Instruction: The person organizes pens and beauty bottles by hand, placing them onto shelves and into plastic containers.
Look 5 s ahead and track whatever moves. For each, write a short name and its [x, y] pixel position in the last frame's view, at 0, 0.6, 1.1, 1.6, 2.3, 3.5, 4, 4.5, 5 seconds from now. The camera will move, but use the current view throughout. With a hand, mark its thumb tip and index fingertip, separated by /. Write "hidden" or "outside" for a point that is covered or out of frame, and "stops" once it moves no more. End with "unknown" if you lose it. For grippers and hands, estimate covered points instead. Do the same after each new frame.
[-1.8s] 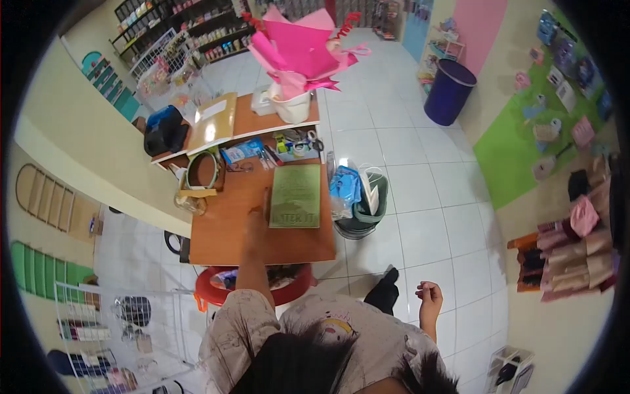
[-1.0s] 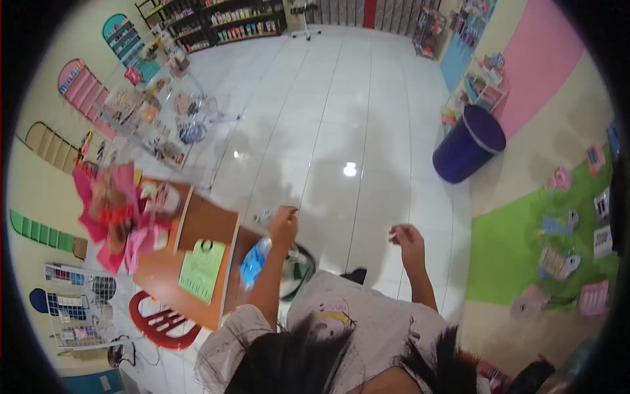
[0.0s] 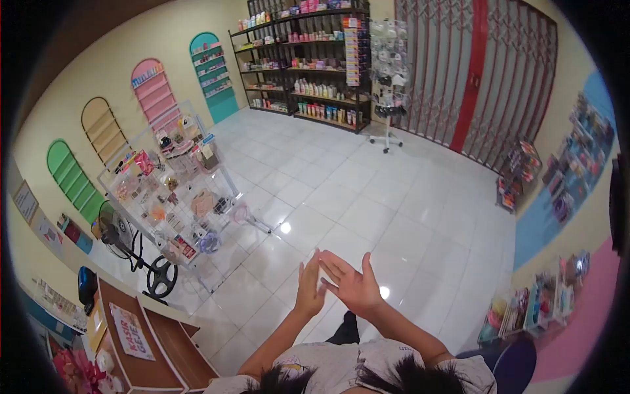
left hand: [332, 281]/[325, 254] [334, 128]/[351, 137] [266, 122]/[276, 127] [235, 104]/[244, 109] [219, 103]/[217, 107] [191, 98]/[190, 102] [176, 99]/[176, 102] [165, 102]/[163, 105] [136, 84]/[133, 84]
right hand: [368, 251]/[324, 254] [352, 152]/[355, 144] [303, 112]/[307, 118] [270, 97]/[274, 102] [232, 94]/[232, 96] [201, 90]/[200, 95] [188, 93]/[187, 97] [168, 98]/[167, 103] [161, 98]/[160, 100]

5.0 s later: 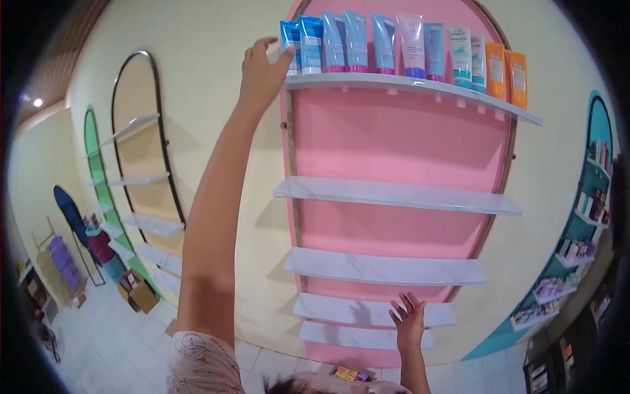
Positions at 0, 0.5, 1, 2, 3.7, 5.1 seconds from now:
pair of bright blue tubes with white caps: [302, 46] [304, 45] [274, 32] [333, 391] [357, 386] [357, 386]
left hand: [295, 53]/[273, 39] [319, 57]/[278, 28] [290, 46]/[246, 21] outside/[335, 386] [351, 389]/outside [375, 43]/[328, 18]
right hand: [427, 300]/[411, 292] [426, 336]/[406, 330] [415, 345]/[399, 341] [332, 393]/outside [358, 391]/[367, 388] [443, 227]/[453, 200]

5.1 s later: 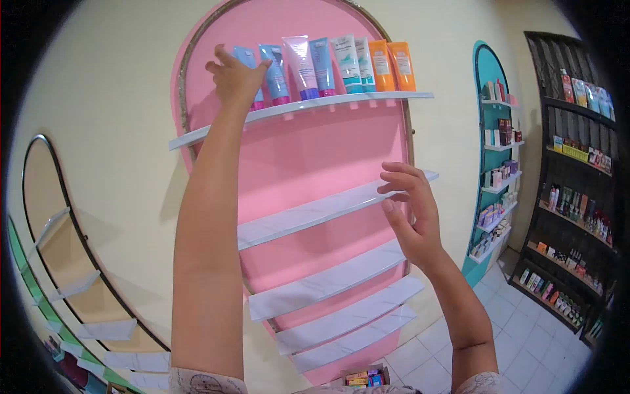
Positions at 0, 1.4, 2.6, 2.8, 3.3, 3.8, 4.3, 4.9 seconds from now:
light blue tube with pink cap: hidden [357, 308] [360, 361] [358, 361] [349, 359] [330, 349] [323, 358] [321, 361]
light blue tube with pink cap: [249, 76] [368, 309] [378, 359] [376, 359] [366, 355] [348, 346] [338, 355] [333, 357]
light blue tube with pink cap: [275, 74] [378, 308] [395, 356] [392, 356] [380, 347] [362, 349] [354, 360] [350, 363]
light blue tube with pink cap: [323, 67] [323, 67] [323, 67] [323, 67] [323, 67] [323, 67] [323, 67] [345, 69]
left hand: [269, 65]/[221, 51] [367, 312]/[353, 284] [371, 368]/[376, 360] [370, 367]/[375, 359] [360, 364]/[365, 362] [339, 356]/[350, 352] [334, 370]/[340, 362] [326, 370]/[339, 363]
right hand: [388, 203]/[387, 178] [367, 333]/[370, 313] [384, 367]/[395, 358] [382, 366]/[395, 357] [379, 352]/[382, 347] [363, 271]/[371, 262] [336, 36]/[336, 26] [372, 10]/[376, 11]

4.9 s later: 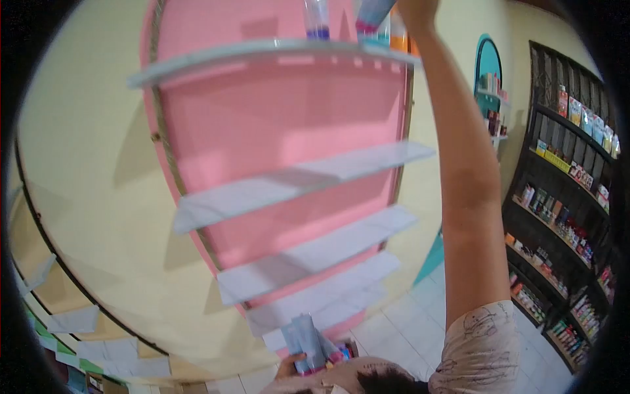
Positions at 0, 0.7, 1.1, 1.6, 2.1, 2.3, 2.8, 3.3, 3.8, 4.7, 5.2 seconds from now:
light blue tube with pink cap: [296, 347] [324, 349] [323, 363] [315, 386] [317, 356] [314, 356] [322, 351] [320, 354] [319, 351] [315, 355] [315, 357]
light blue tube with pink cap: [309, 343] [346, 334] [357, 340] [344, 361] [342, 344] [337, 347] [344, 343] stops
light blue tube with pink cap: [329, 350] [353, 341] [362, 345] [350, 360] [348, 342] [345, 344] stops
light blue tube with pink cap: [373, 13] [365, 364] [356, 376] [343, 391] [335, 358] [328, 360] stops
left hand: [303, 357]/[315, 348] [331, 357]/[338, 350] [330, 367]/[334, 371] [325, 387]/[324, 385] [325, 359]/[321, 354] [321, 361]/[315, 354] [323, 360]/[325, 348] [320, 360]/[321, 347] [322, 354]/[317, 341] [319, 351]/[318, 350] [319, 355]/[317, 353]
right hand: outside [365, 332]/[357, 338] [350, 372]/[350, 366] [338, 385]/[343, 384] [332, 359]/[339, 356] [328, 362]/[334, 359] [326, 361]/[333, 357] [324, 363]/[335, 358] [321, 363]/[336, 358] [320, 361]/[333, 356] [321, 358]/[334, 356]

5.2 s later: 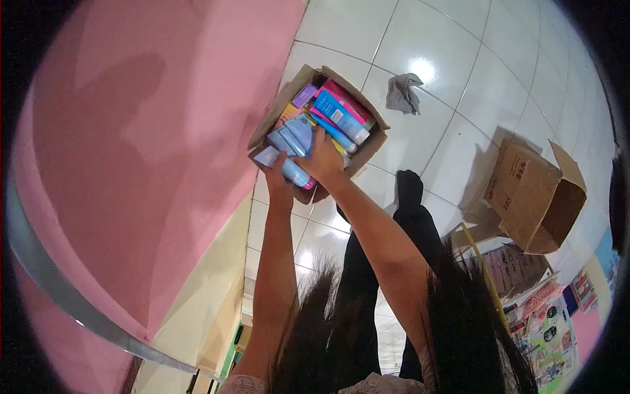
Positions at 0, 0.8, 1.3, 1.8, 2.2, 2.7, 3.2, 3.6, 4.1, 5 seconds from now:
light blue tube with pink cap: [285, 167] [298, 177] [296, 174] [283, 183] [283, 192] [301, 160] [298, 128] [299, 123] [304, 122] [308, 126]
light blue tube with pink cap: [304, 133] [299, 125] [306, 124] [306, 136] [312, 177] [316, 176] stops
left hand: [285, 156]/[280, 149] [294, 160]/[300, 159] [290, 158]/[292, 155] [269, 166]/[274, 164] [279, 178]/[269, 174] [289, 161]/[292, 160] [311, 159]/[304, 141] [291, 149]/[276, 131] [291, 137]/[276, 117] [299, 162]/[286, 141]
right hand: [296, 158]/[318, 129] [304, 146]/[314, 127] [309, 140]/[320, 128] [318, 146]/[313, 134] [320, 169]/[318, 167] [310, 173]/[316, 155] [304, 140]/[314, 123] [306, 134]/[314, 120] [312, 135]/[319, 124] [313, 160]/[311, 145]

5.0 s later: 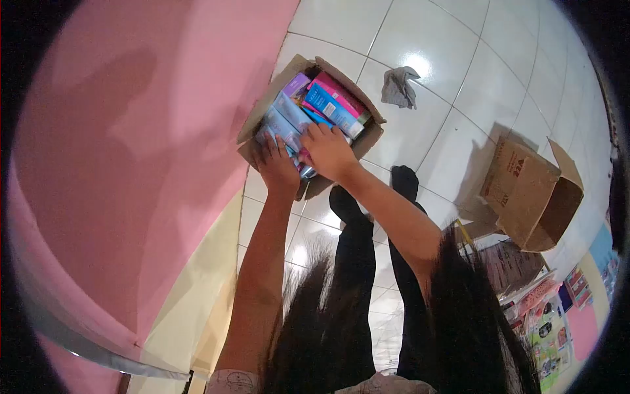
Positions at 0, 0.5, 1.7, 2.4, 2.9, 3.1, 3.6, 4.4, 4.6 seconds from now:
pale pink tube with purple cap: hidden hidden hidden hidden hidden hidden [320, 227] [310, 180] [313, 180]
pair of white and teal tubes: hidden hidden hidden hidden hidden hidden [350, 124] [329, 102] [334, 103]
left hand: [290, 158]/[276, 136] [293, 177]/[283, 153] unknown
right hand: [305, 156]/[303, 140] [323, 158]/[318, 148] unknown

